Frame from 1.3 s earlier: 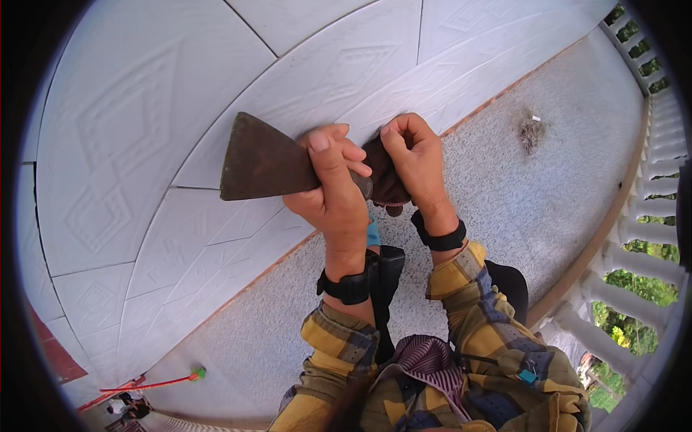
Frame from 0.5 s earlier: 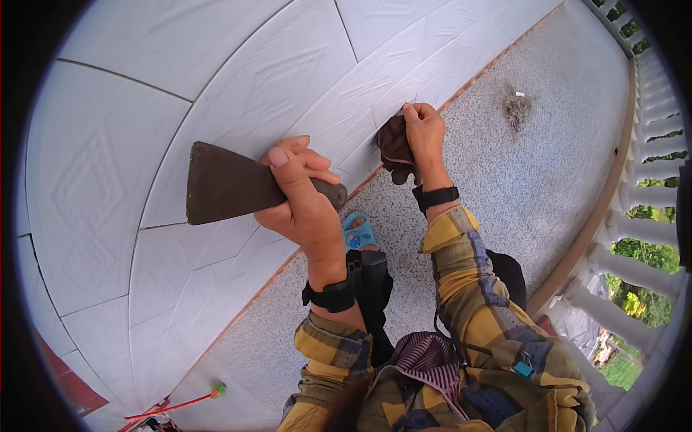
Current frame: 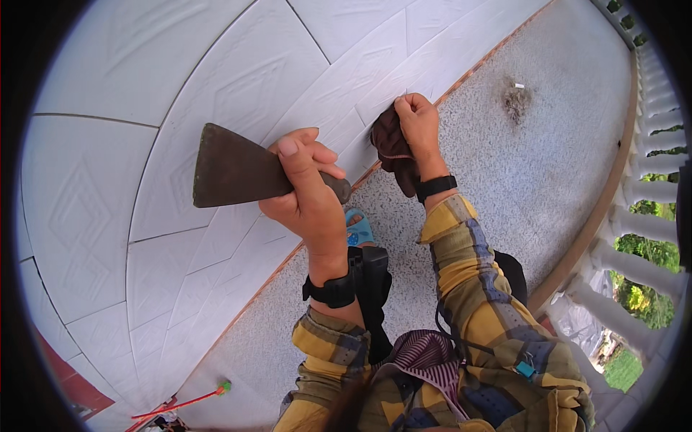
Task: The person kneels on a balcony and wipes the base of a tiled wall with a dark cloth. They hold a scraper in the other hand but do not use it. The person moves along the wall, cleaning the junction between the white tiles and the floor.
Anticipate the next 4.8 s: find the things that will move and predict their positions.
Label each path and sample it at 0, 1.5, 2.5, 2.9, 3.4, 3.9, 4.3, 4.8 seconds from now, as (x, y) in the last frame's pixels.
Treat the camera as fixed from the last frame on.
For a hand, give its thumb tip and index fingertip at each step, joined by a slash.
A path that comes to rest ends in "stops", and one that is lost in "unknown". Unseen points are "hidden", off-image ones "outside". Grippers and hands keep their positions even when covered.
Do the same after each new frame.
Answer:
metal scraper: (254, 173) (233, 187) (231, 181) (229, 180) (244, 176) (324, 178) (383, 193) (406, 198)
dark brown cloth: (391, 144) (372, 176) (352, 160) (359, 150) (369, 151) (426, 81) (404, 136) (411, 132)
left hand: (280, 137)/(312, 137) (252, 151)/(286, 149) (257, 145)/(295, 149) (254, 146)/(295, 150) (268, 135)/(300, 139) (366, 150)/(372, 155) (416, 174)/(413, 182) (435, 178)/(428, 184)
right hand: (397, 99)/(395, 106) (380, 137)/(386, 134) (355, 124)/(368, 124) (364, 104)/(370, 114) (390, 89)/(376, 114) (398, 91)/(413, 55) (422, 110)/(424, 100) (424, 108)/(422, 105)

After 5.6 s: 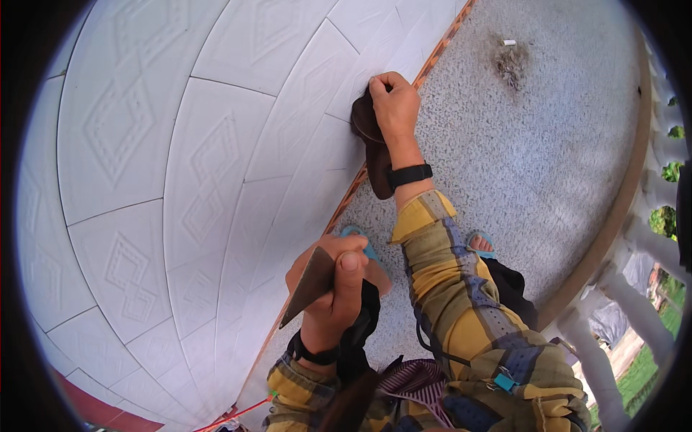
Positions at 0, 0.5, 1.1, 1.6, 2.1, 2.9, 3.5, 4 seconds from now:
metal scraper: (314, 279) (320, 285) (311, 286) (309, 286) (306, 291) (317, 288) (308, 296) (309, 299)
dark brown cloth: (369, 132) (368, 112) (368, 91) (364, 93) (361, 87) (366, 130) (359, 132) (359, 128)
left hand: (345, 252)/(357, 250) (347, 255)/(360, 254) (338, 260)/(352, 256) (336, 262)/(349, 256) (339, 265)/(345, 259) (349, 261)/(353, 256) (344, 266)/(347, 260) (336, 270)/(345, 263)
right hand: (374, 79)/(378, 83) (374, 73)/(378, 77) (374, 52)/(377, 56) (374, 48)/(377, 53) (365, 42)/(369, 46) (374, 96)/(377, 100) (368, 96)/(370, 100) (367, 90)/(369, 95)

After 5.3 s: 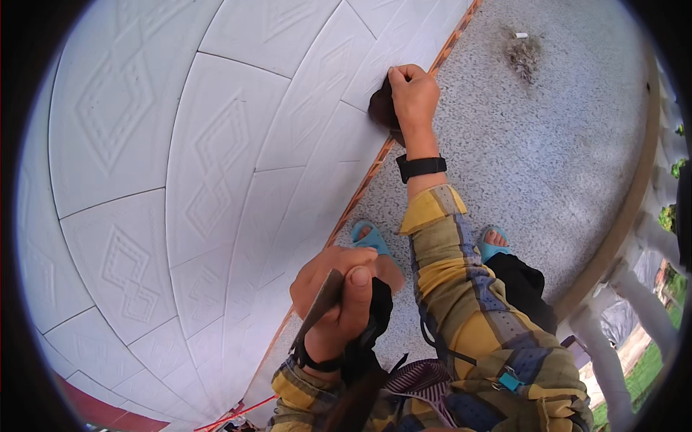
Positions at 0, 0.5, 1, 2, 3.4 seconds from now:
metal scraper: (325, 298) (312, 306) (317, 302) (301, 324) (329, 340)
dark brown cloth: (382, 108) (370, 107) (355, 170) (353, 161) (317, 192)
left hand: (362, 262)/(369, 256) (355, 271)/(362, 265) (355, 269)/(360, 265) (336, 289)/(343, 278) (372, 296)/(364, 284)
right hand: (394, 70)/(396, 76) (389, 65)/(391, 70) (361, 127)/(366, 131) (354, 120)/(358, 124) (307, 164)/(317, 156)

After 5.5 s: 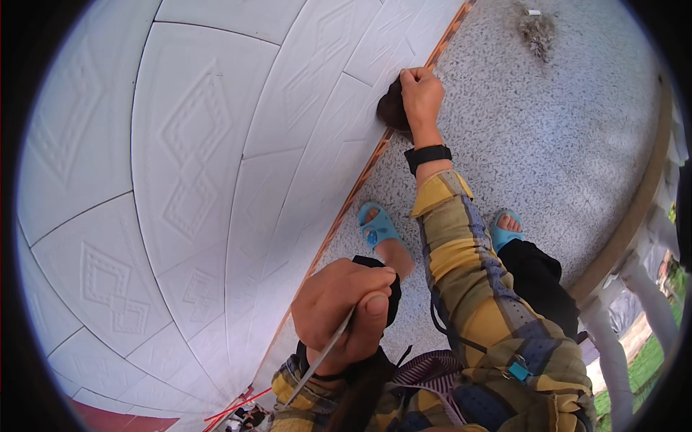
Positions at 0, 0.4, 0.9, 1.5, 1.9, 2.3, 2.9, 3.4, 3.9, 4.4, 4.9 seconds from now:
metal scraper: (330, 345) (329, 343) (325, 360) (341, 350) (331, 335) (282, 332) (274, 327) (282, 330) (291, 331) (298, 326) (304, 321)
dark brown cloth: (391, 108) (388, 106) (380, 48) (404, 49) (369, 198) (372, 146) (373, 153) (377, 151) (379, 148) (379, 144) (380, 142)
left hand: (389, 292)/(385, 276) (394, 294)/(385, 276) (388, 302)/(381, 281) (404, 295)/(393, 279) (390, 290)/(383, 275) (335, 304)/(351, 289) (332, 297)/(351, 282) (346, 301)/(356, 278) (361, 299)/(366, 278) (371, 292)/(374, 273) (372, 281)/(378, 282)
right hand: (402, 71)/(404, 78) (400, 68)/(402, 75) (400, 19)/(429, 3) (389, 65)/(400, 42) (371, 160)/(373, 156) (377, 130)/(383, 123) (377, 127)/(382, 133) (381, 121)/(385, 129) (382, 120)/(386, 127) (383, 115)/(387, 122) (386, 112)/(390, 119)

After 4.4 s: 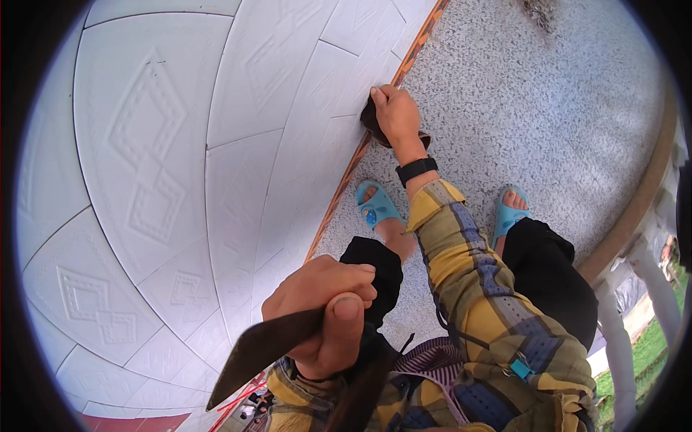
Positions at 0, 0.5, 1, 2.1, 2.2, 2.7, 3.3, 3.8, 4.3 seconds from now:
metal scraper: (276, 337) (280, 332) (288, 333) (280, 332) (281, 331) (285, 326) (287, 321) (297, 329) (269, 338)
dark brown cloth: (372, 119) (373, 118) (375, 115) (388, 102) (390, 101) (387, 93) (400, 76) (382, 39) (327, 138)
left hand: (355, 297)/(362, 270) (352, 289)/(367, 280) (367, 287)/(372, 263) (357, 293)/(361, 266) (357, 292)/(361, 264) (365, 284)/(366, 260) (362, 279)/(364, 260) (372, 287)/(373, 267) (319, 315)/(339, 299)
right hand: (375, 88)/(380, 95) (378, 85)/(383, 93) (375, 86)/(380, 92) (392, 70)/(395, 77) (392, 69)/(395, 76) (391, 62)/(394, 70) (405, 40)/(410, 49) (399, 20)/(409, 11) (342, 127)/(346, 115)

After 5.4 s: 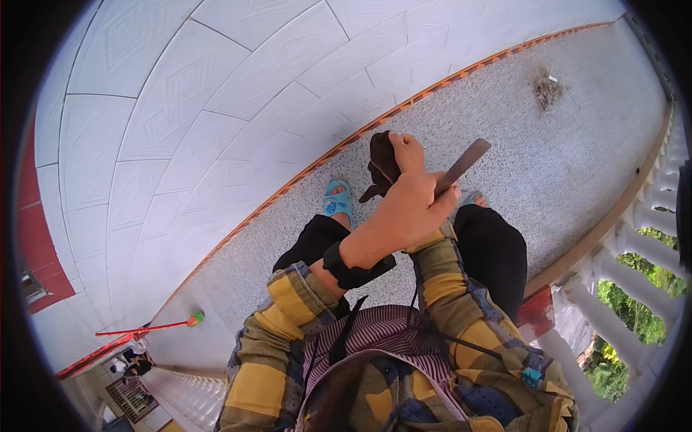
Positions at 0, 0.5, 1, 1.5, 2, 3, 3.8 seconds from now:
metal scraper: (458, 168) (426, 201) (439, 207) (451, 205) stops
dark brown cloth: (382, 164) (357, 135) (354, 131) (355, 135) (347, 134) (356, 132) (358, 126)
left hand: (456, 196)/(446, 199) (408, 214)/(407, 216) (421, 218)/(421, 217) (434, 216)/(434, 212) (436, 218)/(437, 212) (434, 214)/(434, 212) (438, 210)/(437, 210)
right hand: (391, 131)/(392, 145) (365, 112)/(371, 121) (367, 108)/(370, 117) (363, 112)/(364, 121) (360, 113)/(361, 120) (370, 109)/(370, 119) (369, 106)/(371, 115)

